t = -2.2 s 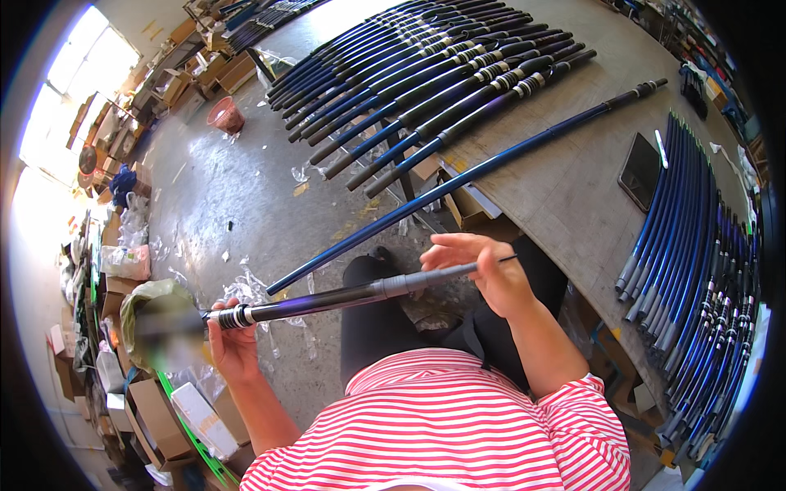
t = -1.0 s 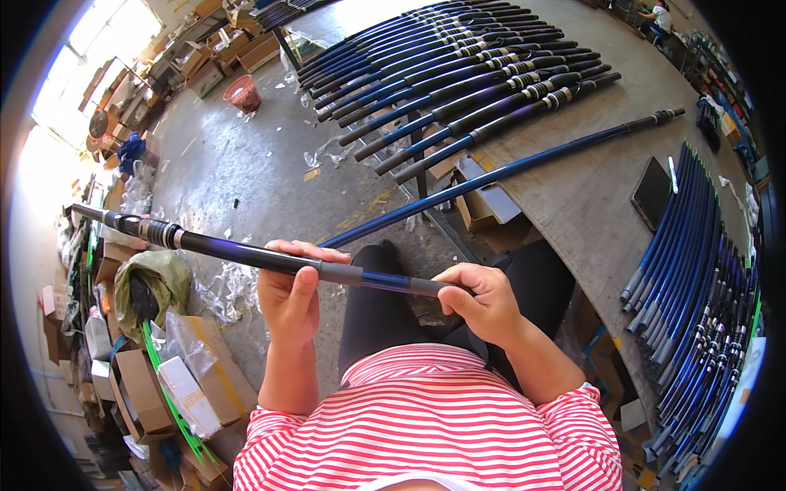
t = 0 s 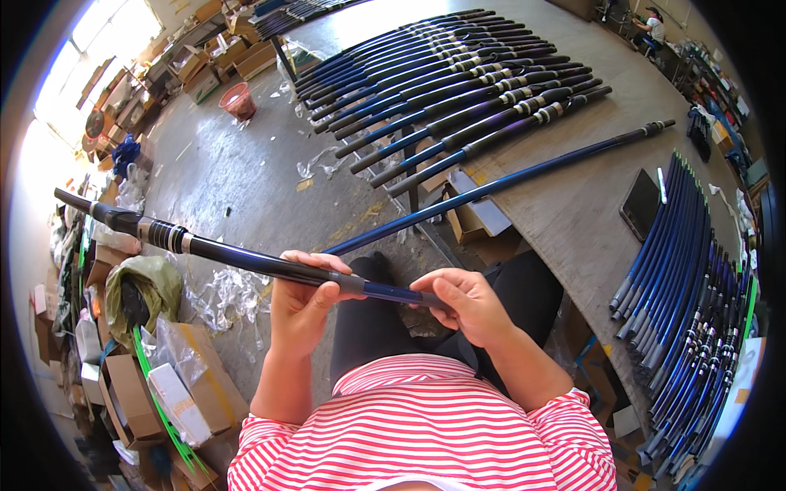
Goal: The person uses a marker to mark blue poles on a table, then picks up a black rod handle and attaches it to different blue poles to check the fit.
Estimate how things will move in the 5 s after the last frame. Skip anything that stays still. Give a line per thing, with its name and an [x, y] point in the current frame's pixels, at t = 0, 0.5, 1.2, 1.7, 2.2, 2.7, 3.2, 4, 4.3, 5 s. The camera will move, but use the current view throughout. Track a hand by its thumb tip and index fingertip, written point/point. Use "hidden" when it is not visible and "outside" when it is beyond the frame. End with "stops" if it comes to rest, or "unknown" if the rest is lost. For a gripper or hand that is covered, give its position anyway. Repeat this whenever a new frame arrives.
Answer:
black and blue telescopic rod: [239, 258] [394, 100] [458, 62] [446, 70] [437, 67] stops
black and blue telescopic rod: [510, 180] [510, 180] [510, 180] [510, 180] [510, 180] [538, 170] [542, 183] [553, 241] [580, 256] [540, 161]
left hand: [335, 288]/[318, 260] [418, 200]/[406, 169] [427, 86]/[415, 75] [417, 90]/[409, 77] [322, 167]/[320, 157] [303, 263]/[309, 262] [324, 287]/[321, 301] [296, 358]/[285, 355] [327, 373]/[317, 378] [353, 305]/[355, 335]
right hand: [434, 281]/[414, 286] [375, 287]/[393, 322] [419, 269]/[422, 273] [416, 281]/[422, 281] [425, 283]/[431, 283] [423, 286]/[427, 286] [518, 208]/[489, 211] [657, 168]/[640, 167] [702, 179]/[682, 202] [496, 284]/[484, 191]

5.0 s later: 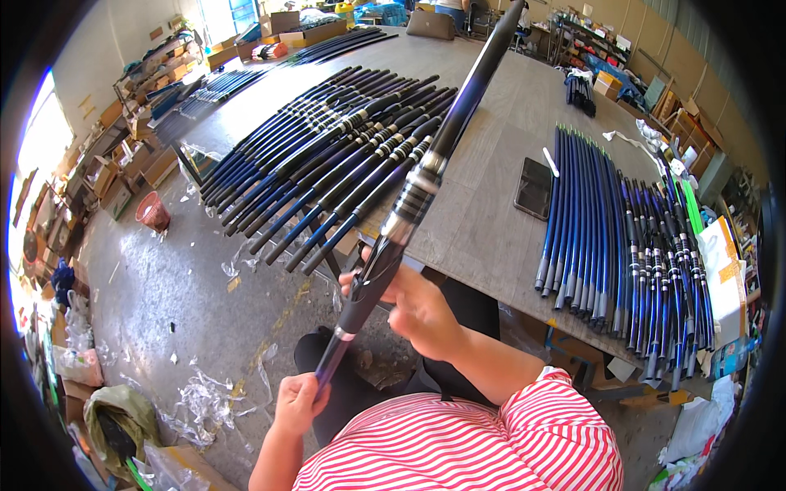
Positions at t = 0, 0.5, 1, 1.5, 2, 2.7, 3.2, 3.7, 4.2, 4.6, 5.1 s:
black and blue telescopic rod: [411, 203] [341, 301] [277, 343] [264, 379] [231, 371] [218, 378] [266, 296] [420, 221] [415, 209] [409, 212] [405, 212]
left hand: [308, 377]/[322, 403] [157, 407]/[183, 415] [205, 382]/[197, 361] [195, 399]/[190, 381] [330, 372]/[318, 352] [269, 373]/[261, 364] [328, 342]/[314, 326] [415, 246]/[397, 250] [397, 240]/[372, 233] [344, 316]/[338, 304] [340, 313]/[333, 302]
right hand: [402, 317]/[371, 247] [408, 251]/[390, 253] [355, 315]/[337, 303] [371, 346]/[361, 338] [345, 367]/[340, 369] [364, 357]/[359, 358] [327, 362]/[343, 385] [344, 324]/[345, 340] [350, 333]/[354, 336] [351, 339]/[358, 345] [351, 344]/[356, 348]

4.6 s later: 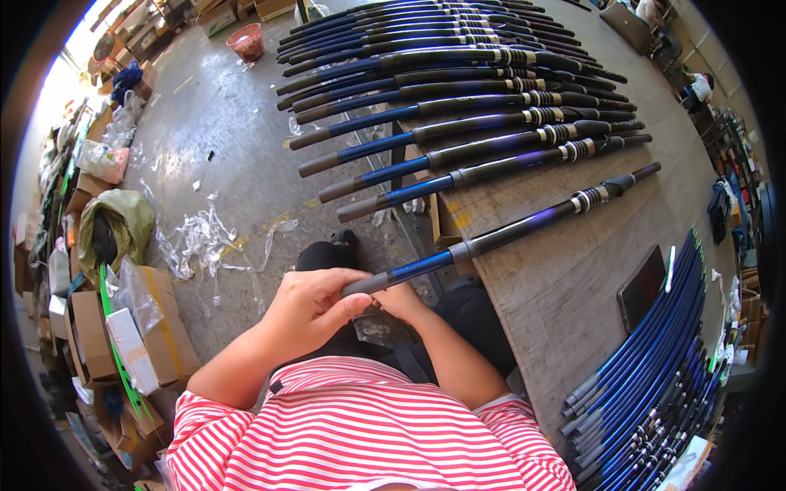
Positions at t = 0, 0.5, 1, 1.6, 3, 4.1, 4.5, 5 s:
black and blue telescopic rod: [522, 226] [517, 227] [509, 227] [529, 224] [637, 166] [609, 160] stops
left hand: [363, 300]/[366, 278] [361, 294]/[362, 274] [350, 302]/[352, 270] [445, 296]/[454, 242] [566, 169]/[577, 131] [548, 126]/[559, 97] [554, 132]/[567, 103] [527, 129]/[549, 117]
right hand: [364, 285]/[368, 293] [361, 287]/[364, 293] [363, 285]/[365, 289] [362, 279]/[363, 277] [357, 281]/[360, 289] [383, 283]/[387, 287] [435, 349]/[438, 345] [530, 420]/[530, 417]

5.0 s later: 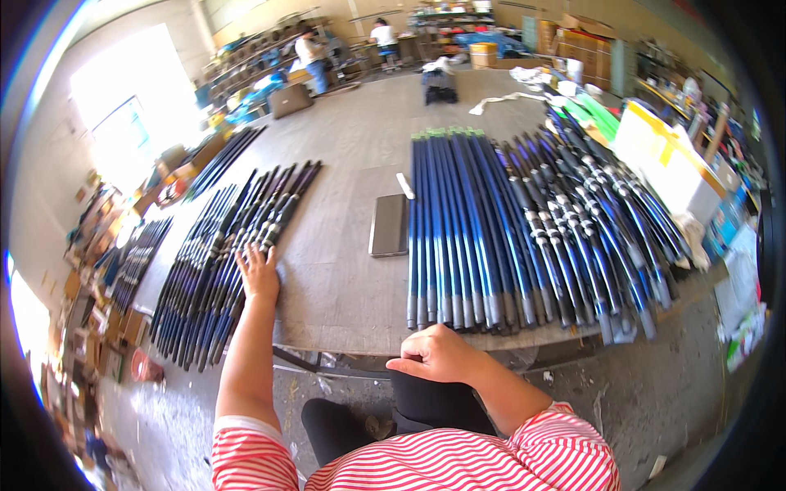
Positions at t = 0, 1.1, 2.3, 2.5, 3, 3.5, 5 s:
black rod handle with silver rings: hidden hidden [445, 170] [340, 184] [324, 189] [291, 189] [258, 187]
blue pole with green tip: hidden hidden hidden hidden [453, 209] [491, 209] [406, 314]
left hand: [268, 266]/[270, 246] [284, 247]/[290, 227] [403, 282]/[417, 268] [394, 280]/[420, 273] [393, 270]/[391, 247] [356, 212]/[349, 203] [293, 200]/[285, 191]
right hand: [392, 366]/[415, 362] [415, 362]/[435, 363] [443, 285]/[450, 256] [389, 293]/[398, 246] [395, 288]/[408, 250] [519, 297]/[537, 281] [514, 419]/[515, 441]

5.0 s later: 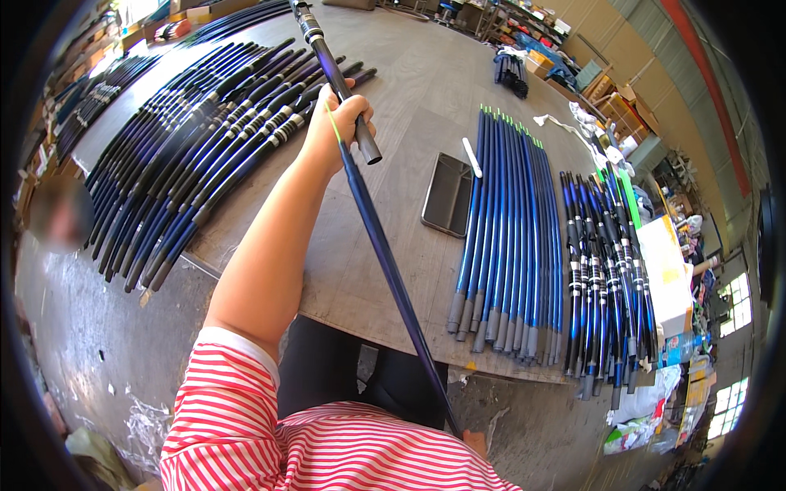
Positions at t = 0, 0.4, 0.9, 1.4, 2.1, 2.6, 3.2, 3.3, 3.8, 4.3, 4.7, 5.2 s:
black rod handle with silver rings: [325, 59] [306, 66] [312, 57] [354, 53] [368, 44] [372, 55] [514, 325] [479, 298] [442, 377] [481, 384] [544, 417] [598, 324]
blue pole with green tip: [395, 282] [396, 289] [403, 289] [409, 286] [422, 288] [424, 300] hidden hidden hidden hidden hidden hidden
left hand: [367, 103]/[354, 84] [342, 90]/[331, 76] [348, 87]/[337, 71] [377, 105]/[370, 79] [393, 116]/[385, 84] [411, 146]/[398, 106] [475, 423]/[490, 364] [471, 408]/[481, 318] [279, 167]/[316, 216] [345, 278]/[384, 271] [404, 389]/[434, 391] [398, 371]/[425, 390]
right hand: [463, 425]/[455, 444] [458, 411]/[451, 430] [459, 410]/[451, 428] [463, 410]/[452, 426] [467, 414]/[453, 429] [471, 426]/[451, 435] [484, 400]/[445, 404] [478, 409]/[448, 415] [524, 433]/[509, 439] [618, 438]/[609, 422] [684, 406]/[692, 354] [455, 374]/[453, 356]

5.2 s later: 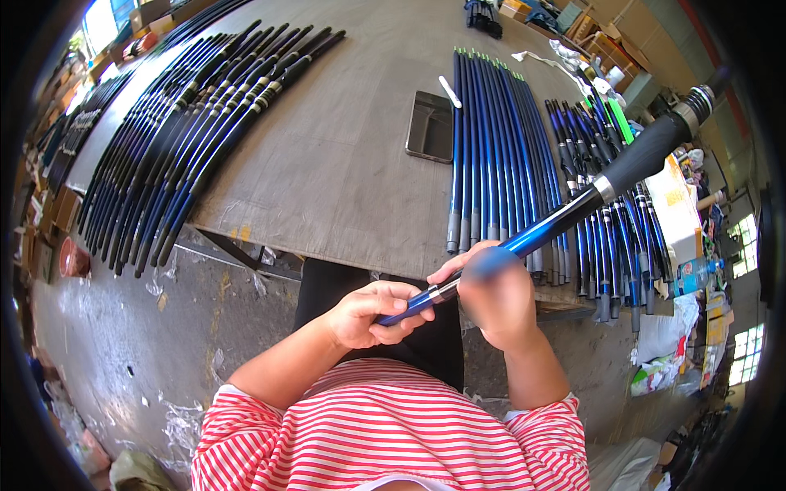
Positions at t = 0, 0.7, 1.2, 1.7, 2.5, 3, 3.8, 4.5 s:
black rod handle with silver rings: [589, 199] [651, 116] [599, 69] [604, 85] [538, 70] [390, 38] [378, 34] [378, 34]
blue pole with green tip: hidden [486, 239] [426, 197] [443, 223] [374, 183] [270, 144] [268, 136] [268, 136]
left hand: [403, 293]/[435, 314] [324, 339]/[327, 352] [307, 323]/[291, 304] [291, 352]/[282, 370] [226, 341]/[224, 365] [201, 255]/[195, 281] [470, 160]/[450, 158] [475, 162]/[454, 165]
right hand: [459, 286]/[454, 268] [604, 150]/[600, 145] [566, 74]/[563, 88] [577, 92]/[574, 113] [513, 100]/[505, 107] [413, 280]/[411, 273] [421, 302]/[426, 292] [588, 274]/[591, 274]

